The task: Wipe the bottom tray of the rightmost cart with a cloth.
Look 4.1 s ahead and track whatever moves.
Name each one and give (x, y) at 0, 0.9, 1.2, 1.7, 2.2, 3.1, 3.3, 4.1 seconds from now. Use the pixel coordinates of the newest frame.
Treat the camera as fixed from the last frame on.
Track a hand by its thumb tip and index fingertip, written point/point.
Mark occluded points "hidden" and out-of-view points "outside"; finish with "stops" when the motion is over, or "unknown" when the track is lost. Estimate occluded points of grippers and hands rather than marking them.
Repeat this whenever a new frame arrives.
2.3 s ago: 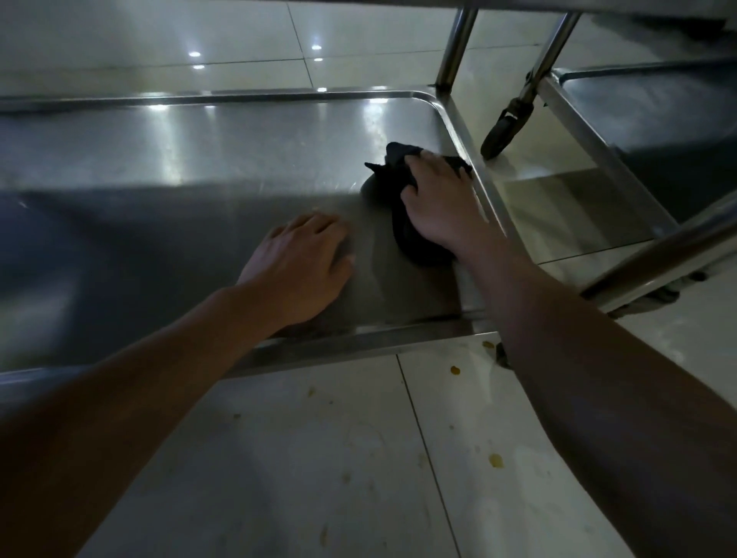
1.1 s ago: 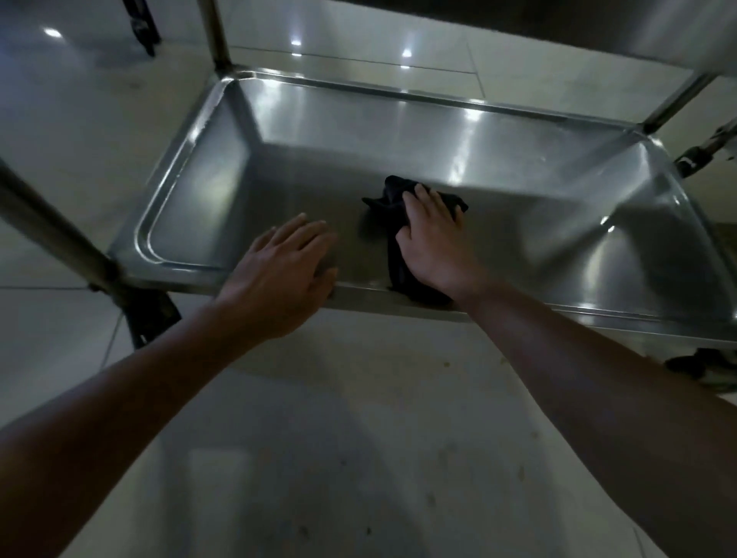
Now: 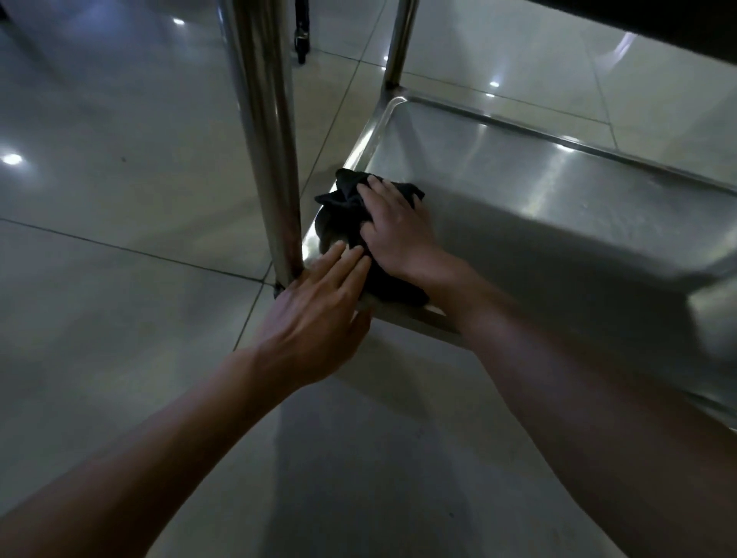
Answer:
black cloth: (368, 230) (458, 261) (551, 297) (699, 343) outside outside outside (635, 276)
left hand: (372, 309)/(367, 249) (430, 285)/(420, 253) (532, 326)/(518, 287) (708, 363)/(686, 328) outside outside outside (571, 299)/(569, 268)
right hand: (367, 216)/(361, 180) (459, 244)/(456, 209) (557, 282)/(547, 243) (706, 333)/(702, 293) outside outside outside (636, 264)/(638, 232)

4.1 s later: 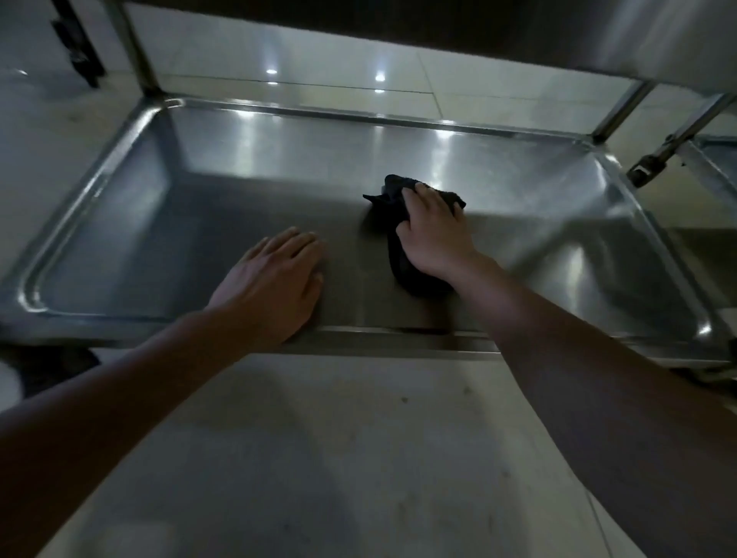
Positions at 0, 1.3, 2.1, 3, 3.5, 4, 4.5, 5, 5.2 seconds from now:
black cloth: (413, 230) (113, 269) (136, 220) (428, 277) (579, 292) (644, 302) (666, 331) (637, 351) (589, 343)
left hand: (320, 271)/(323, 240) (64, 366)/(67, 308) (76, 290)/(94, 261) (383, 311)/(376, 276) (565, 308)/(552, 275) (630, 321)/(618, 283) (627, 336)/(621, 302) (567, 352)/(554, 329) (522, 346)/(514, 318)
right hand: (405, 219)/(407, 188) (93, 259)/(86, 218) (112, 201)/(112, 169) (424, 269)/(414, 231) (577, 284)/(576, 244) (646, 295)/(647, 257) (664, 320)/(670, 282) (638, 352)/(632, 318) (587, 359)/(587, 318)

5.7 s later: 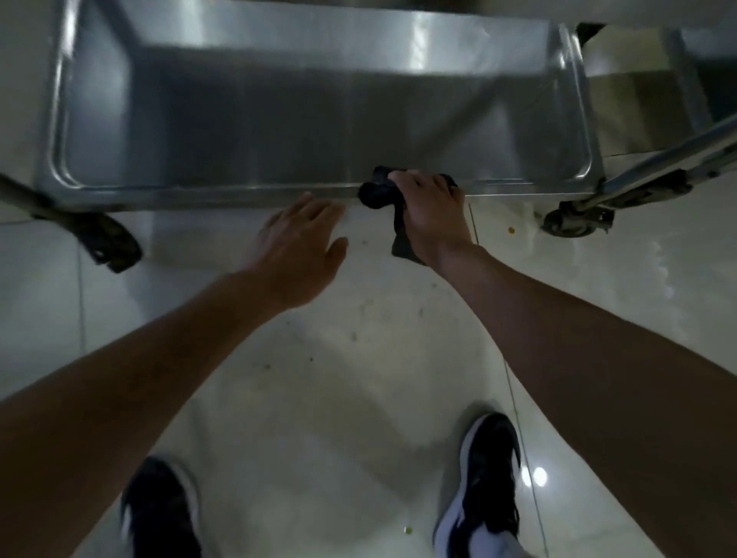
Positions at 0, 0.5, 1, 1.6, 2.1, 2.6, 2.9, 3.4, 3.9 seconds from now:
black cloth: (405, 207) (707, 260) hidden hidden hidden hidden hidden hidden hidden
left hand: (346, 236)/(342, 197) (580, 136)/(504, 30) unknown
right hand: (415, 209)/(395, 174) (731, 284)/(686, 167) unknown

